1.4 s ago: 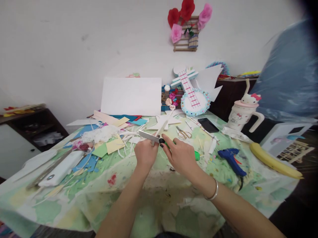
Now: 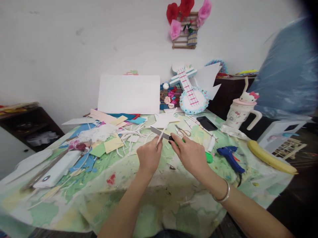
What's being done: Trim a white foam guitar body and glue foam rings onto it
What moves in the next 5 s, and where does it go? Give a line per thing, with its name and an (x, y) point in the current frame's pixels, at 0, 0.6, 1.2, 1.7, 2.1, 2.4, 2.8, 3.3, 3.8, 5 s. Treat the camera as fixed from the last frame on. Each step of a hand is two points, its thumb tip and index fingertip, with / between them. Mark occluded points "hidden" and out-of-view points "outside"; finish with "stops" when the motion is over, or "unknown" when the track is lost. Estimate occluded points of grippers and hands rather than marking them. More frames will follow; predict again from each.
white foam guitar body: (161, 136) (162, 137) (160, 132) (160, 133) (159, 132) (158, 130) (158, 133) (158, 135) (159, 134) (155, 132)
green utility knife: (176, 140) (175, 139) (170, 139) (174, 142) (170, 142) (168, 143) (167, 144) (173, 144) stops
left hand: (158, 140)/(158, 139) (159, 144)/(159, 138) (157, 140)/(154, 144) (157, 141)/(154, 143) (156, 144)/(153, 143) (154, 143)/(150, 148) (155, 145)/(152, 147) (155, 147)/(152, 145) (154, 153)/(152, 148) (152, 146)/(149, 147)
right hand: (171, 143)/(172, 135) (170, 139)/(171, 134) (163, 142)/(165, 136) (168, 143)/(169, 138) (165, 144)/(166, 138) (162, 145)/(164, 139) (161, 145)/(163, 140) (167, 146)/(168, 140) stops

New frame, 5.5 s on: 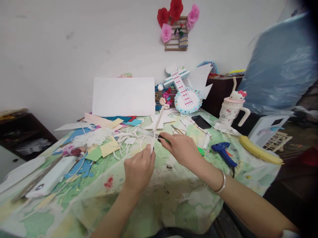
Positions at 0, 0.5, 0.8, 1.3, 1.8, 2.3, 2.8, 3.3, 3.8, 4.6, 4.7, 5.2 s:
white foam guitar body: (155, 134) (152, 132) (157, 136) (154, 138) (157, 136) (151, 139) (157, 132) (150, 133) (149, 133) (129, 151) (122, 158) (89, 179)
green utility knife: (166, 140) (168, 141) (167, 144) (170, 144) (169, 144) (173, 133) (180, 118) (174, 117) (177, 125) (180, 133) (181, 138) (173, 169)
left hand: (152, 150)/(149, 147) (149, 150)/(147, 146) (152, 154)/(151, 150) (148, 155)/(146, 150) (152, 156)/(151, 150) (165, 150)/(163, 142) (128, 141)/(124, 142) (137, 126)/(139, 128) (137, 126)/(139, 128) (142, 128)/(135, 132) (137, 133)/(133, 138) (144, 160)/(142, 166)
right hand: (161, 140)/(162, 136) (162, 140)/(162, 137) (163, 144)/(162, 140) (165, 145)/(164, 141) (165, 143)/(164, 141) (162, 138)/(167, 139) (171, 124)/(173, 120) (165, 124)/(166, 121) (169, 130)/(170, 128) (172, 137)/(173, 134) (176, 144)/(175, 138) (177, 178)/(172, 160)

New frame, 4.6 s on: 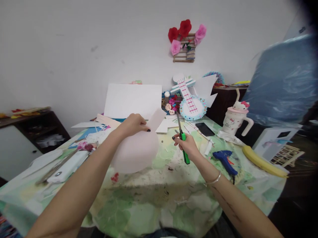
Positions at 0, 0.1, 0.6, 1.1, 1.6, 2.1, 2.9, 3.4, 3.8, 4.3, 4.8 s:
white foam guitar body: (137, 149) (130, 154) (102, 169) (133, 174) (155, 151) (151, 159) (136, 184) (138, 189) (140, 191) (140, 196) (140, 195)
green utility knife: (182, 137) (183, 141) (174, 169) (186, 142) (177, 126) (174, 131) (182, 146) (178, 149) stops
left hand: (148, 130)/(142, 132) (144, 134)/(140, 137) (148, 159)/(146, 163) (144, 145)/(135, 150) (149, 135)/(145, 140) (148, 136)/(147, 138) (159, 154)/(159, 142) (166, 149)/(161, 146) (166, 148)/(158, 148) (164, 151)/(156, 151) (163, 154)/(156, 153)
right hand: (175, 139)/(175, 137) (178, 146)/(178, 141) (177, 177)/(173, 161) (186, 151)/(183, 140) (169, 133)/(168, 130) (165, 141)/(167, 141) (172, 153)/(172, 153) (170, 152)/(180, 154) (166, 151)/(179, 155) (165, 153)/(180, 157) (167, 152)/(181, 157)

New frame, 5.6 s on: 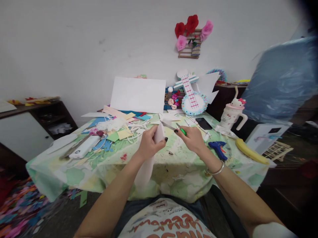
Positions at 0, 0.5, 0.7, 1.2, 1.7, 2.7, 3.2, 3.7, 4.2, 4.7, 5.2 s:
white foam guitar body: (147, 164) (127, 150) (138, 143) (150, 136) (149, 130) (148, 144) (147, 144) (146, 147) (147, 149) (147, 149) (147, 142)
green utility knife: (180, 130) (180, 123) (179, 120) (174, 105) (171, 114) (170, 116) (178, 112) (171, 121) (171, 122) (176, 121) (183, 120)
left hand: (164, 139)/(157, 138) (162, 127)/(149, 124) (167, 123)/(153, 119) (162, 119)/(163, 115) (156, 114)/(155, 115) (155, 119)/(155, 118) (154, 121)/(154, 120) (157, 121)/(155, 120) (160, 123)/(156, 123) (156, 127)/(157, 124) (152, 121)/(152, 119)

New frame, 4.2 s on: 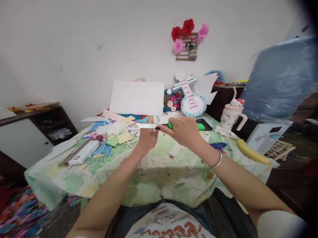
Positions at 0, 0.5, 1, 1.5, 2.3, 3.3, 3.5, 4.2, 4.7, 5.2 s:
white foam guitar body: (146, 153) (146, 154) (146, 146) (149, 145) (160, 130) (166, 130) (172, 123) (175, 118) (170, 120) (168, 122)
green utility knife: (170, 126) (175, 124) (183, 123) (175, 132) (184, 130) (188, 132) (190, 135) (193, 127) (190, 120) (191, 120)
left hand: (159, 126)/(155, 127) (155, 130)/(156, 128) (151, 125)/(151, 123) (148, 111)/(150, 109) (159, 174)/(164, 170) (160, 173)/(163, 176) (150, 138)/(151, 137) (151, 135)/(156, 132) (180, 150)/(186, 142) unknown
right hand: (158, 127)/(174, 129) (165, 125)/(179, 128) (174, 120)/(183, 128) (165, 135)/(168, 135) (174, 131)/(178, 131) (180, 132)/(182, 129) (185, 128)/(189, 126) (188, 120)/(192, 122) (184, 118)/(186, 118) (183, 119)/(184, 120)

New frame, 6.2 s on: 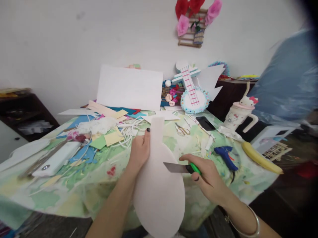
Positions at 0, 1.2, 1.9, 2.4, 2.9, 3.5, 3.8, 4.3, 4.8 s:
white foam guitar body: (159, 185) (155, 222) (153, 222) (156, 220) (155, 219) (159, 220) (159, 221) (159, 220) (161, 220)
green utility knife: (191, 169) (183, 210) (187, 207) (183, 208) (188, 203) (187, 199) (182, 198) (184, 192) (189, 190)
left hand: (149, 130)/(144, 146) (147, 155)/(140, 173) (144, 157)/(141, 176) (148, 158)/(140, 177) (147, 157)/(140, 176) (152, 158)/(143, 177) (152, 158)/(144, 177) (153, 159)/(143, 177) (155, 159)/(146, 177)
right hand: (191, 174)/(180, 163) (177, 222)/(186, 211) (183, 219)/(190, 211) (177, 224)/(188, 212) (183, 210)/(192, 207) (182, 206)/(188, 204) (176, 204)/(184, 202) (181, 197)/(186, 198) (186, 192)/(189, 196)

